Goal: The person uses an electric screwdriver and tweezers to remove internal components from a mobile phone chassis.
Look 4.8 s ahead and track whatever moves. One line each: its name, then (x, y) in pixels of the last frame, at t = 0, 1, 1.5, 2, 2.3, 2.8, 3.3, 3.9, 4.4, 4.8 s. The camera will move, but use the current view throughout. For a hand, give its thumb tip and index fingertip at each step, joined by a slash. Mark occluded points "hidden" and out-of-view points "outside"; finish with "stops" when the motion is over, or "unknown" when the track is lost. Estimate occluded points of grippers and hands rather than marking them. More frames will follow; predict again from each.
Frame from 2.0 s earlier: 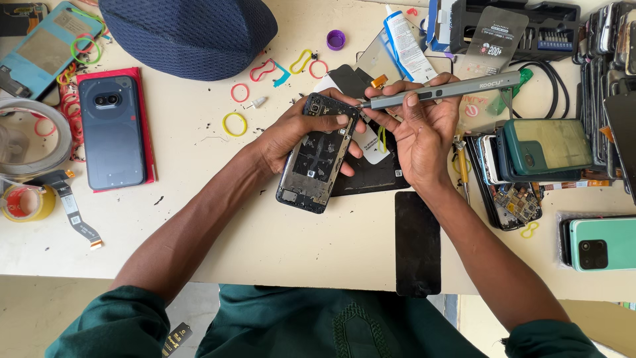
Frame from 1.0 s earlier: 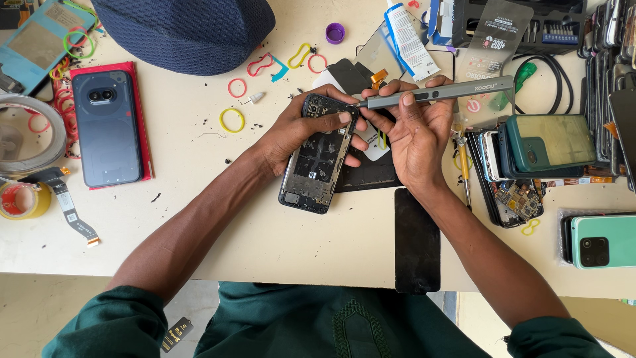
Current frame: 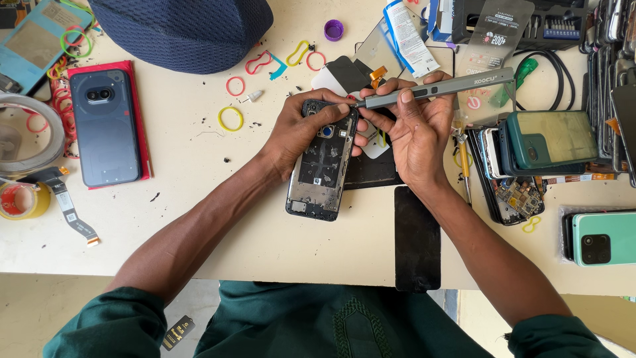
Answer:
black opened phone chassis: (322, 159) (321, 160) (322, 160) (324, 161) (322, 161) (322, 160) (317, 163) (304, 164) stops
grey electric screwdriver: (435, 89) (432, 93) (435, 99) (436, 99) (431, 96) (430, 97) (430, 92) (423, 90) stops
left hand: (346, 109)/(352, 110) (334, 99)/(353, 106) (342, 116)/(353, 108) (345, 111)/(351, 110) (346, 112)/(352, 110) (318, 78)/(353, 111) (317, 79)/(345, 112) (332, 88)/(345, 124) (335, 87)/(347, 128) (337, 88)/(346, 131)
right hand: (406, 94)/(421, 80) (407, 95)/(419, 84) (403, 102)/(425, 85) (404, 100)/(423, 85) (402, 99)/(416, 88) (404, 98)/(417, 87) (402, 96)/(417, 82) (397, 97)/(409, 86) stops

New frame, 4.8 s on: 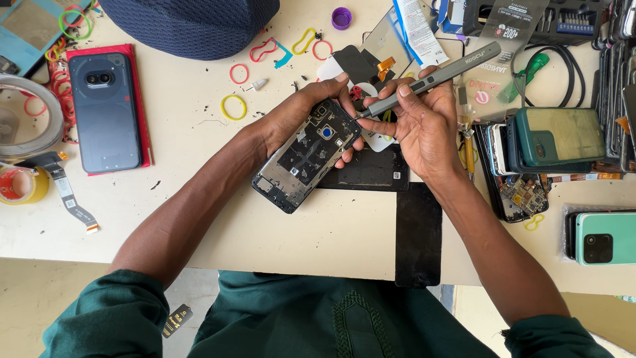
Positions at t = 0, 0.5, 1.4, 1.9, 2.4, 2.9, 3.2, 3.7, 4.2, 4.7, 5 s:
left hand: (344, 74)/(352, 119) (345, 73)/(350, 119) (357, 130)/(351, 118) (354, 124)/(351, 120) (351, 103)/(356, 105) (351, 91)/(355, 110) (348, 74)/(354, 116) (347, 69)/(354, 115) (343, 69)/(350, 111) (341, 64)/(352, 106) (340, 66)/(351, 106)

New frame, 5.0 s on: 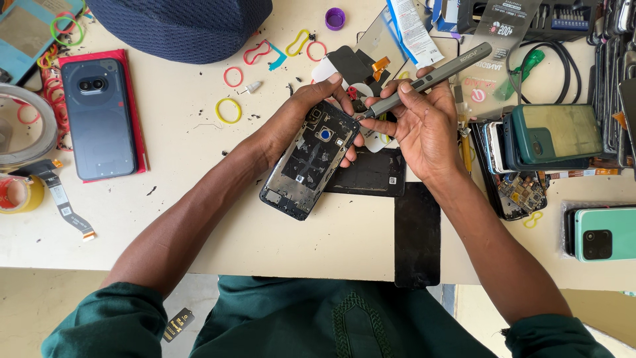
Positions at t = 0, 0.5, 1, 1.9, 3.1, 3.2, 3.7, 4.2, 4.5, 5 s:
black opened phone chassis: (310, 160) (313, 161) (312, 160) (315, 160) (324, 156) stops
left hand: (336, 73)/(348, 112) (339, 73)/(352, 113) (337, 71)/(351, 112) (342, 84)/(351, 108) (346, 99)/(351, 102) (346, 100)/(351, 103) (350, 106)/(350, 99) (343, 106)/(347, 97) stops

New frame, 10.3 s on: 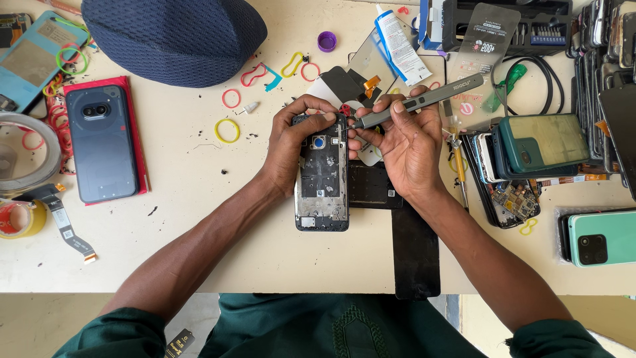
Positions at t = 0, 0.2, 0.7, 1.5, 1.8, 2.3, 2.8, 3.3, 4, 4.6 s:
left hand: (329, 118)/(335, 114) (329, 117)/(334, 114) (252, 87)/(323, 114) (258, 86)/(327, 111) (259, 86)/(326, 112) (261, 87)/(326, 114) (280, 85)/(326, 113) (330, 107)/(338, 114) stops
right hand: (398, 103)/(405, 95) (399, 102)/(405, 94) (397, 106)/(406, 96) (400, 104)/(407, 100) (399, 105)/(407, 97) (399, 105)/(406, 100) (398, 106)/(403, 100) (396, 107)/(404, 99) (406, 111)/(418, 93) (400, 112)/(415, 97)

